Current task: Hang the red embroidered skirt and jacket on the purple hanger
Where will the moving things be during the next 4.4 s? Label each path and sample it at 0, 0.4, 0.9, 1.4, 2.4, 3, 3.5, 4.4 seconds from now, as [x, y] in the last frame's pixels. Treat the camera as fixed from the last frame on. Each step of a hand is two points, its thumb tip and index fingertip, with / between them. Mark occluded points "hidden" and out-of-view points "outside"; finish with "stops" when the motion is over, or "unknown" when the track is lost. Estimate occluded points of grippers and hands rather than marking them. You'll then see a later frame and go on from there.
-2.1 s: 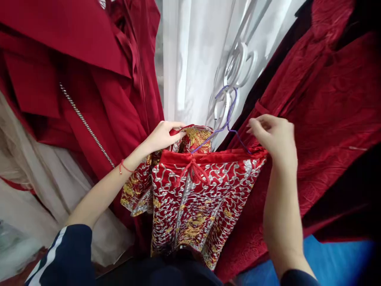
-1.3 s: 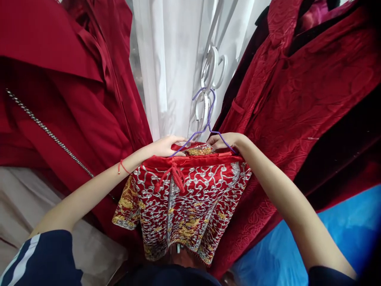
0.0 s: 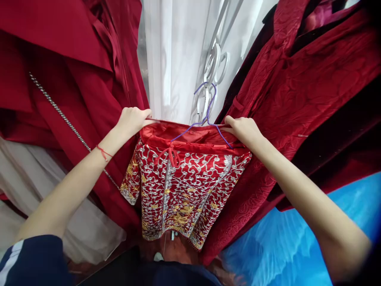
red and gold embroidered jacket: [182, 133] [189, 134] [192, 133] [197, 132] [184, 136] [184, 135] [173, 137] [157, 143]
left hand: [158, 119]/[150, 119] [155, 121]/[153, 121] [151, 119]/[143, 119] [149, 134]/[144, 136] [127, 165]/[124, 161] [126, 153]/[126, 154] [118, 156]/[105, 162] [92, 163]/[83, 172]
right hand: [221, 127]/[226, 124] [231, 125]/[227, 126] [235, 141]/[235, 136] [255, 109]/[247, 111] [222, 122]/[221, 125] [223, 120]/[222, 125] [230, 117]/[232, 120] [221, 117]/[223, 122]

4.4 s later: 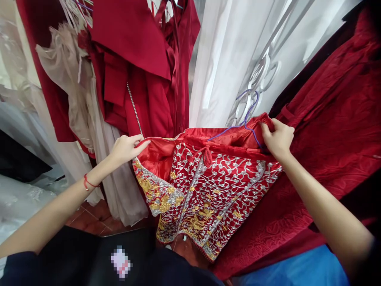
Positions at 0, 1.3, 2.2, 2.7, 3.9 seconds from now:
red and gold embroidered jacket: [193, 137] [207, 147] [212, 147] [213, 150] [209, 155]
left hand: [148, 142]/[141, 148] [194, 174]/[193, 175] [200, 137]/[198, 139] [241, 172]/[226, 168] unknown
right hand: [262, 124]/[263, 129] [302, 133]/[304, 143] [290, 134]/[291, 140] [294, 136]/[295, 142] [312, 136]/[318, 153]

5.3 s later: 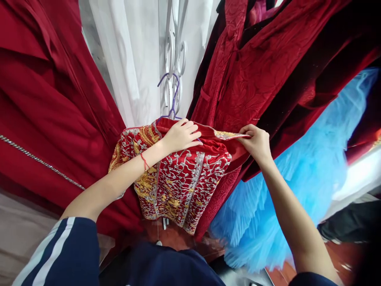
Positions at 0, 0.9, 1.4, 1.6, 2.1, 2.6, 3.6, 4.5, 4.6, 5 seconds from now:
red and gold embroidered jacket: [158, 147] [164, 152] [168, 155] [168, 155] [176, 159] [173, 163] [171, 161] [174, 164] stops
left hand: [202, 143]/[198, 137] [198, 122]/[188, 121] [199, 124]/[186, 122] [199, 125]/[183, 123] [193, 122]/[184, 122] [183, 126]/[189, 116] unknown
right hand: [234, 133]/[240, 134] [257, 142]/[257, 146] [246, 158]/[249, 164] [251, 159]/[249, 162] [231, 178]/[230, 181] [181, 184]/[182, 182] [183, 193]/[183, 197] [195, 198]/[197, 212] [198, 200]/[200, 214] [209, 204]/[208, 213]

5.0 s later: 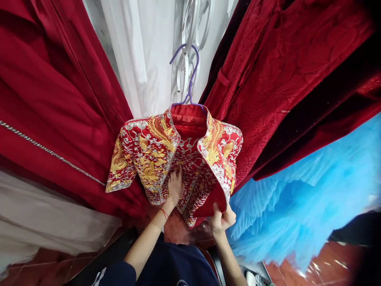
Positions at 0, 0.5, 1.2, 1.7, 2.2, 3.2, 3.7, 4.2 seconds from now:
red and gold embroidered jacket: [182, 156] [180, 155] [176, 158] [180, 164] [178, 164] [182, 167] [183, 174] [181, 172]
left hand: [181, 181]/[179, 167] [193, 202]/[197, 196] [201, 205]/[199, 199] [195, 231]/[195, 223] [183, 214]/[184, 210] [176, 212]/[176, 206] [193, 224]/[192, 215] [200, 230]/[200, 223]
right hand: [217, 203]/[214, 211] [204, 200]/[205, 196] [234, 145]/[235, 141] [233, 136]/[236, 136] [247, 155]/[224, 151] unknown

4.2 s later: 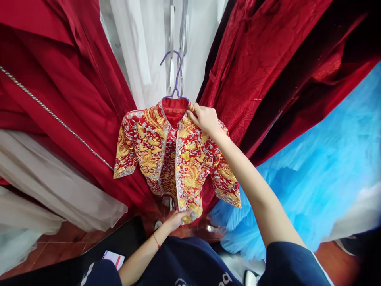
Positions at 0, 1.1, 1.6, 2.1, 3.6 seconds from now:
red and gold embroidered jacket: [175, 156] [174, 150] [181, 150] [176, 148] [175, 148]
left hand: [191, 210]/[193, 206] [155, 183]/[154, 183] [159, 187]/[158, 187] [157, 200]/[157, 196] [167, 200]/[167, 197]
right hand: [188, 111]/[193, 110] [182, 179]/[183, 186] [176, 179]/[176, 184] unknown

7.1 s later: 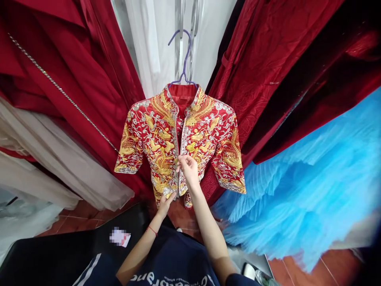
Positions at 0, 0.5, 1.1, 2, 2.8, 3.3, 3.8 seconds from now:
red and gold embroidered jacket: [180, 141] [180, 140] [183, 135] [183, 136] [177, 127] [180, 131] [180, 133]
left hand: [176, 193]/[175, 192] [173, 185]/[172, 183] [175, 172]/[175, 174] [170, 172]/[169, 180] [144, 125]/[134, 111] [140, 127]/[137, 127] [139, 132]/[135, 132]
right hand: [178, 155]/[179, 161] [177, 127]/[178, 135] [179, 109]/[178, 117] [178, 114]/[179, 126] [208, 121]/[233, 114] [218, 122]/[242, 117] [183, 115]/[184, 119]

